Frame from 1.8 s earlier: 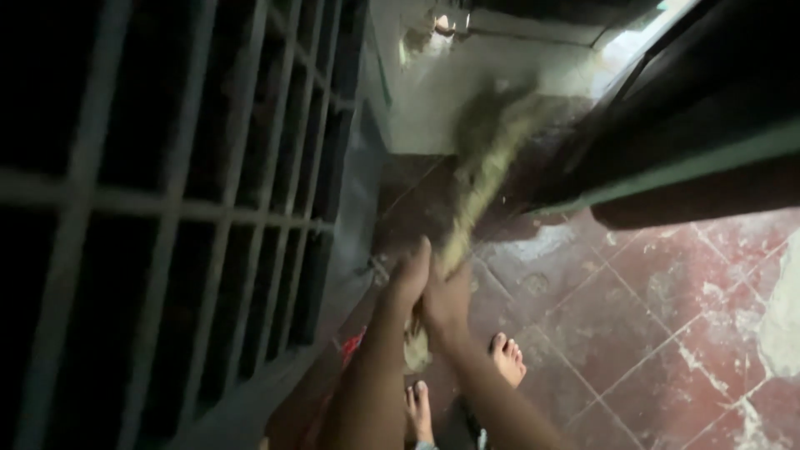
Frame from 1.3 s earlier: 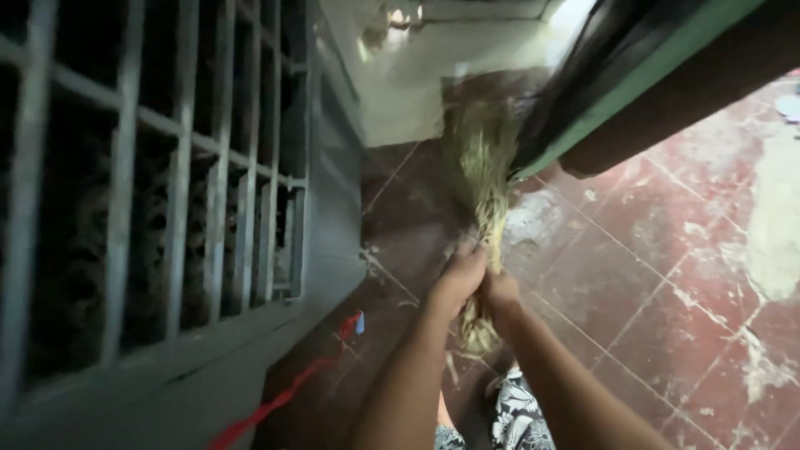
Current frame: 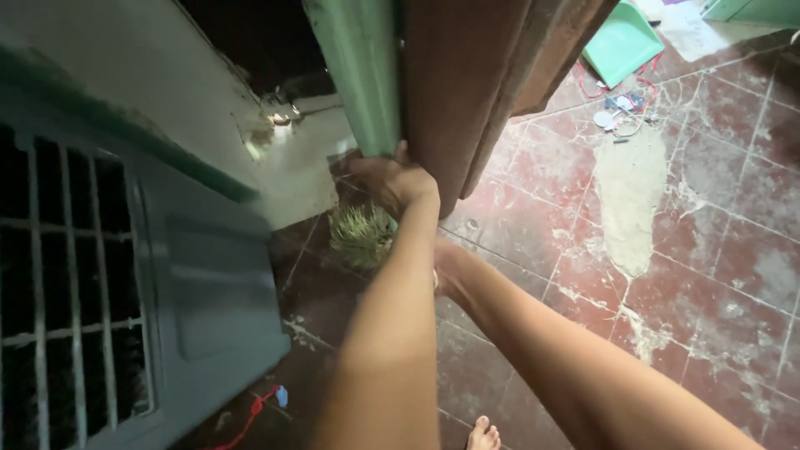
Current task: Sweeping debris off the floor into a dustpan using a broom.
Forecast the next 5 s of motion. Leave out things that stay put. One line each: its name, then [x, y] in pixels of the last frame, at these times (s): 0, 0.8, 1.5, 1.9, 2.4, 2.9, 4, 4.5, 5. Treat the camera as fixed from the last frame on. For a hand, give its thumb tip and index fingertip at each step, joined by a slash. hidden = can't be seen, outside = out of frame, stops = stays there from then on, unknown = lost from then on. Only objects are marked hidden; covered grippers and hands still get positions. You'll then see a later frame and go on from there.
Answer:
straw hand broom: [375, 240] [326, 197] [276, 179] [265, 189] [276, 248] [402, 263] [317, 351] [429, 285] [342, 313]
green wooden door: [360, 75] [196, 56] [213, 45] [311, 155] stops
left hand: [399, 145]/[354, 153] [254, 101]/[248, 102] [237, 67]/[268, 83] [209, 96]/[208, 109] [280, 225]/[293, 233] [380, 322]/[386, 324] [348, 382]/[374, 370] [408, 380]/[425, 378] [379, 369]/[413, 365]
right hand: [406, 248]/[396, 257] [333, 189]/[327, 195] [292, 164]/[275, 168] [272, 171]/[258, 177] [259, 279]/[276, 268] [405, 314]/[414, 312] [348, 388]/[356, 356] [447, 346]/[451, 330] [373, 346]/[370, 318]

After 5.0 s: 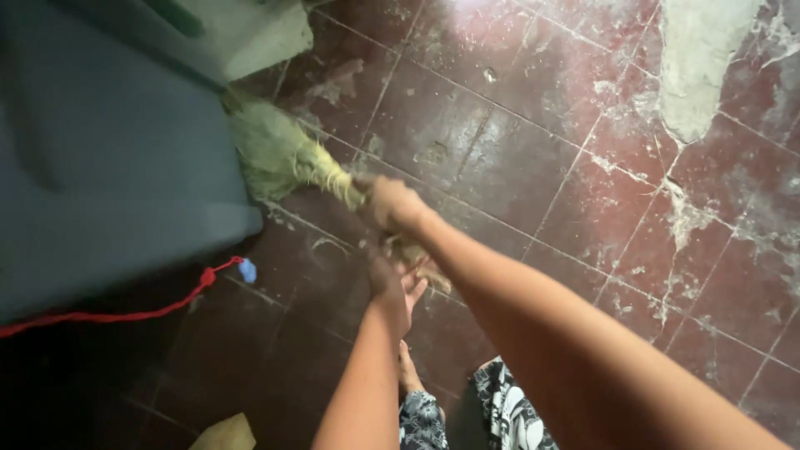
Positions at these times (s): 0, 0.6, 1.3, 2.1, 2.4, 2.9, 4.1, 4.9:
straw hand broom: [319, 169] [593, 31] [524, 140] [573, 164] [710, 43] [663, 102] [561, 1] outside
left hand: [370, 241]/[411, 239] [546, 156]/[556, 169] [438, 143]/[431, 157] [499, 111]/[477, 137] [521, 91]/[492, 119] [534, 63]/[505, 95] outside outside
right hand: [361, 210]/[357, 179] [579, 96]/[581, 76] [602, 213]/[592, 184] [661, 230]/[641, 199] [752, 127]/[742, 93] [737, 174]/[722, 144] [624, 93]/[609, 64] outside

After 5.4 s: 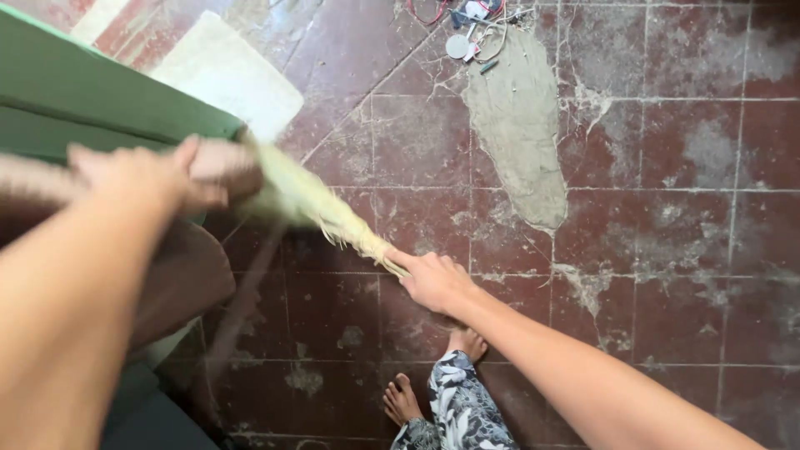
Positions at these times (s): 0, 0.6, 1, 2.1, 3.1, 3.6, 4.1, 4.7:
straw hand broom: [338, 219] [304, 168] [332, 158] [390, 126] [435, 122] [414, 120] [442, 171] [446, 316]
brown patterned curtain: [150, 250] [120, 286] [41, 322] [45, 180] [200, 67] stops
left hand: [226, 199]/[194, 136] [172, 216]/[182, 172] [71, 220]/[125, 184] [221, 160]/[257, 114] [301, 83]/[351, 60] [328, 74]/[382, 60] [345, 132]/[407, 135] [357, 160]/[403, 176]
right hand: [408, 269]/[394, 239] [365, 262]/[359, 221] [401, 221]/[387, 190] [449, 191]/[435, 163] [484, 203]/[470, 173] [441, 198]/[426, 160] [388, 240]/[399, 245] [373, 292]/[393, 301]

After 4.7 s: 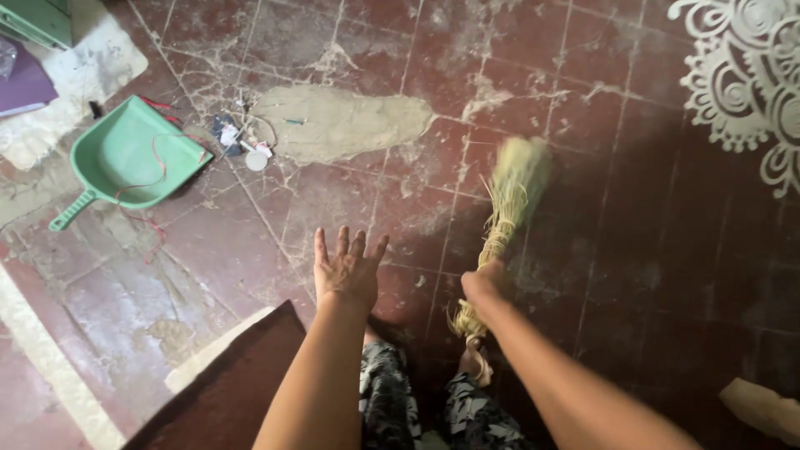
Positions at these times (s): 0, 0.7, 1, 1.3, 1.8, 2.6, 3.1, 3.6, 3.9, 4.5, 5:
straw hand broom: [502, 225] [332, 175] [460, 216] [413, 169] [363, 111] [353, 101] [478, 124] [471, 53] [593, 104] [481, 16] [508, 8]
left hand: [363, 270]/[383, 235] [308, 271]/[329, 234] [349, 271]/[369, 235] [325, 277]/[343, 239] [306, 252]/[328, 214] [318, 227]/[336, 193] [389, 226]/[399, 189] [456, 161]/[457, 126] [513, 153]/[512, 124] [475, 133]/[468, 97] [441, 104]/[445, 74]
right hand: [471, 282]/[480, 267] [357, 250]/[359, 216] [426, 291]/[449, 261] [372, 231]/[382, 223] [376, 216]/[386, 182] [385, 197]/[383, 170] [469, 188]/[475, 176] [503, 162]/[508, 113] [570, 158]/[581, 138] [525, 119]/[514, 89] [516, 88]/[516, 70]

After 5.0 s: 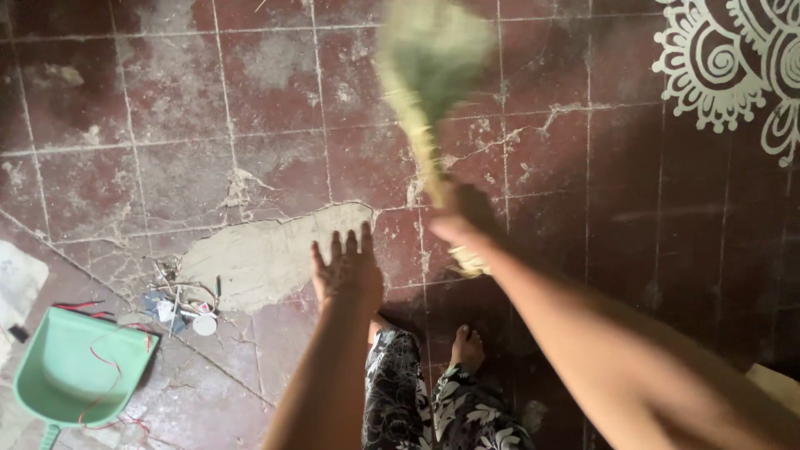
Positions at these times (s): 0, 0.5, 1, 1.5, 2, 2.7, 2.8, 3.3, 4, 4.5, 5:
straw hand broom: [415, 122] [313, 124] [292, 123] outside [223, 75] outside [214, 45] [114, 135] [114, 193] outside [111, 146]
left hand: [369, 267]/[365, 222] [319, 271]/[307, 224] [322, 253]/[298, 212] [330, 163]/[316, 113] [329, 180]/[304, 148] [244, 213]/[217, 179] [235, 231]/[205, 197] [178, 258]/[147, 221] [194, 259]/[165, 228] [211, 176]/[179, 141] [233, 188]/[202, 165]
right hand: [450, 224]/[446, 187] [409, 237]/[392, 192] [375, 202]/[362, 187] [413, 76]/[391, 30] [323, 132]/[311, 118] [310, 68]/[303, 53] [291, 114]/[282, 96] [253, 150]/[209, 128] [241, 213]/[216, 199] [269, 44]/[247, 6] [232, 150]/[206, 132]

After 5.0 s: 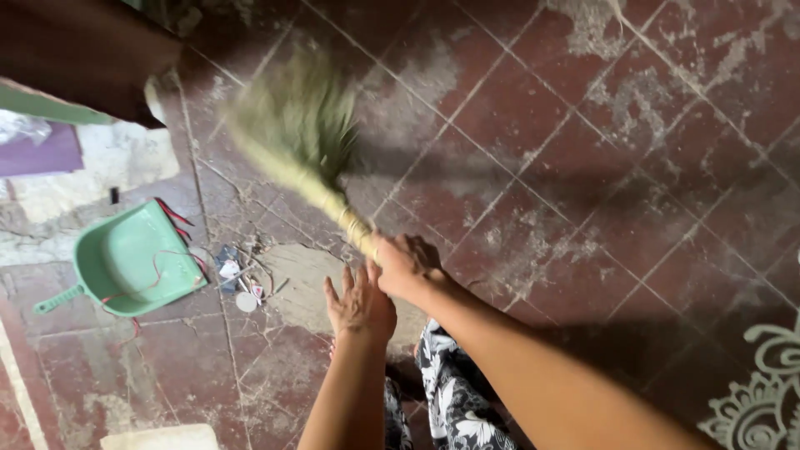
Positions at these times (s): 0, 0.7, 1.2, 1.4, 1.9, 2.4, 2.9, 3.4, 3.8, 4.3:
straw hand broom: [319, 190] [403, 83] [250, 150] [329, 79] [219, 126] [181, 234] [289, 199] [211, 291] [301, 264] [204, 305]
pile of small scraps and debris: [242, 276] [242, 276] [242, 276] [242, 276] [242, 276] [242, 276] [242, 276] [242, 276] [242, 276] [228, 302]
left hand: [376, 298]/[366, 252] [371, 266]/[354, 220] [297, 277]/[278, 229] [285, 285]/[268, 240] [229, 321]/[216, 279] [211, 337]/[203, 288] [220, 367]/[207, 316] [215, 398]/[194, 352] [209, 419]/[197, 371] [143, 438]/[134, 386]
right hand: [397, 268]/[389, 231] [429, 164]/[426, 134] [362, 224]/[338, 181] [378, 159]/[366, 113] [245, 161]/[236, 125] [271, 282]/[243, 241] [336, 289]/[337, 247] [300, 374]/[286, 320] [332, 345]/[330, 313] [277, 409]/[271, 355]

